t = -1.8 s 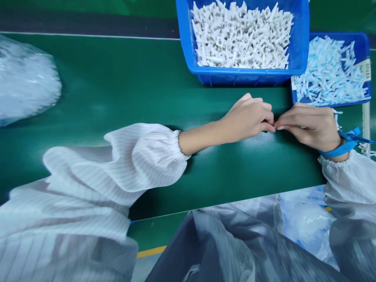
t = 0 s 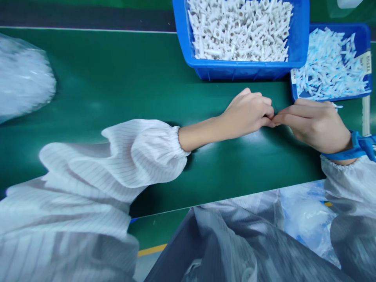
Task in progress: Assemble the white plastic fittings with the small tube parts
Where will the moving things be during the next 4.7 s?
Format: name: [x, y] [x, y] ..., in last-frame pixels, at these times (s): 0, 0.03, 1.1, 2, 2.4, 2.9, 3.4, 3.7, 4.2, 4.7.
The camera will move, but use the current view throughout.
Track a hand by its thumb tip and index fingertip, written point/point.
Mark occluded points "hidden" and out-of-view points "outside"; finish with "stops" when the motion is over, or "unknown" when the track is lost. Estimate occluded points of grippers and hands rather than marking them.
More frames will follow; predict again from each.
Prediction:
white plastic fitting: hidden hidden [268, 117] [275, 119] [352, 112] hidden hidden hidden hidden hidden
small light blue tube: hidden hidden [278, 117] [287, 121] hidden hidden hidden hidden hidden hidden
left hand: [270, 121]/[265, 126] [270, 121]/[265, 126] [290, 123]/[271, 125] [280, 119]/[270, 116] [230, 43]/[230, 29] [230, 48]/[242, 52] [230, 59]/[238, 52] [229, 52]/[237, 48] [241, 60]/[233, 53] [242, 45]/[242, 38]
right hand: [280, 119]/[269, 127] [280, 120]/[270, 127] [279, 116]/[270, 121] [289, 120]/[286, 120] unknown

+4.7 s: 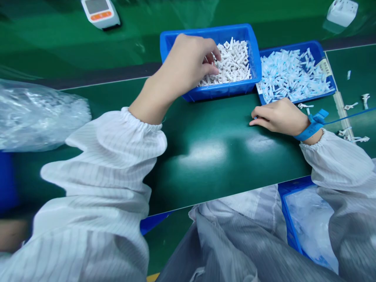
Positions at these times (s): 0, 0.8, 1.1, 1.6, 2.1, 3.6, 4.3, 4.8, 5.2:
white plastic fitting: hidden [245, 130] [249, 130] [250, 130] hidden hidden [256, 129] [255, 128] [286, 117]
small light blue tube: [256, 118] [251, 128] [255, 127] hidden hidden hidden hidden [259, 128] [291, 115]
left hand: [219, 70]/[218, 66] [247, 134]/[246, 133] [252, 134]/[247, 132] [254, 134]/[245, 133] [252, 133]/[246, 134] [254, 130]/[253, 134] [248, 128]/[253, 130] [213, 73]/[215, 66] [209, 78]/[218, 69]
right hand: [248, 121]/[252, 119] [250, 129]/[250, 132] [251, 128]/[248, 132] [250, 126]/[243, 132] [254, 123]/[246, 133] [266, 127]/[264, 136] [257, 129]/[261, 137] [260, 129]/[256, 130] [287, 119]/[292, 115]

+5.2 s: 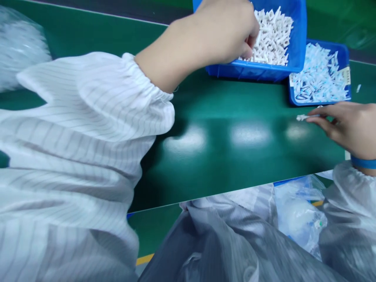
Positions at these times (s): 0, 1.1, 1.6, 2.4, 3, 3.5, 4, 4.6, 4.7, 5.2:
small light blue tube: hidden hidden [303, 95] [285, 119] [275, 120] [275, 120] [275, 120] hidden hidden hidden
left hand: [235, 55]/[245, 48] [268, 111]/[263, 114] [268, 119]/[263, 123] [263, 123]/[261, 123] [267, 124]/[263, 124] [268, 123]/[261, 126] [267, 122]/[262, 124] [269, 122]/[262, 124] [268, 119]/[263, 124] [262, 120]/[262, 125]
right hand: [305, 119]/[305, 117] [299, 99]/[295, 98] [301, 94]/[302, 96] [275, 121]/[277, 122] [273, 118]/[270, 127] [273, 117]/[268, 128] [273, 117]/[270, 126] [280, 118]/[270, 126] [280, 119]/[268, 127] [272, 122]/[270, 131]

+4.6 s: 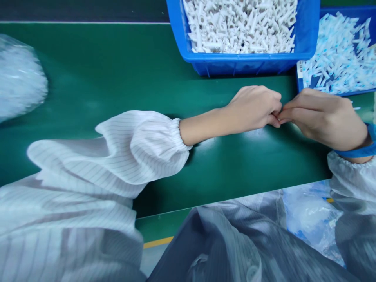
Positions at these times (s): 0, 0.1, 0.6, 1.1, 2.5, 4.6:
white plastic fitting: [277, 120] [277, 120] [277, 121] [307, 118] [315, 121] hidden
small light blue tube: hidden hidden hidden [313, 118] [320, 121] hidden
left hand: [276, 119]/[268, 122] [274, 116]/[268, 122] [267, 117]/[268, 123] [275, 48]/[280, 48] [228, 35]/[232, 25] unknown
right hand: [286, 116]/[275, 125] [286, 118]/[273, 126] [277, 120]/[276, 129] [321, 115]/[307, 120] [332, 118]/[315, 123] unknown

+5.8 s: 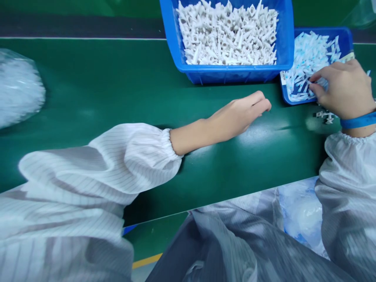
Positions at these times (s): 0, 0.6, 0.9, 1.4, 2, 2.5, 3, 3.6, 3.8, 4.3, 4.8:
small light blue tube: hidden hidden hidden [314, 73] [270, 118] [270, 116] hidden hidden hidden hidden hidden
left hand: [257, 110]/[264, 114] [257, 120]/[263, 117] [256, 128]/[264, 114] [258, 120]/[256, 118] [261, 120]/[259, 119] [265, 122]/[256, 120] [264, 123]/[254, 120] [263, 122]/[255, 122] [262, 120]/[256, 121] [258, 120]/[253, 123] [265, 116]/[258, 118]
right hand: [309, 87]/[308, 81] [305, 88]/[303, 82] [304, 87]/[299, 83] [309, 76]/[303, 72] [267, 120]/[260, 124] [265, 119]/[260, 122] [265, 117]/[258, 125] [267, 114]/[258, 126] [269, 114]/[258, 124] [267, 118]/[260, 124] [274, 111]/[264, 118]

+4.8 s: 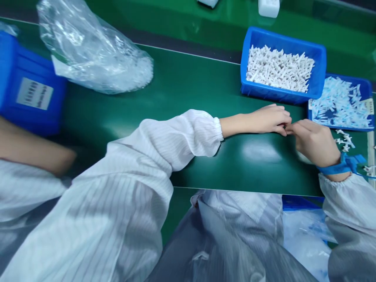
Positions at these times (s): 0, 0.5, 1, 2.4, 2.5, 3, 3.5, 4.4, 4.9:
left hand: [284, 133]/[278, 134] [285, 131]/[278, 131] [282, 133]/[274, 129] [278, 79]/[280, 82] [279, 78]/[279, 82] [282, 84]/[281, 85] [281, 83]/[285, 84] [278, 125]/[284, 128] [277, 129]/[278, 132]
right hand: [294, 130]/[284, 135] [290, 128]/[282, 132] [285, 127]/[278, 132] [321, 114]/[319, 109] [309, 115]/[311, 105] [314, 112]/[317, 112] [316, 110]/[319, 103] [320, 116]/[315, 117] [331, 112]/[329, 115]

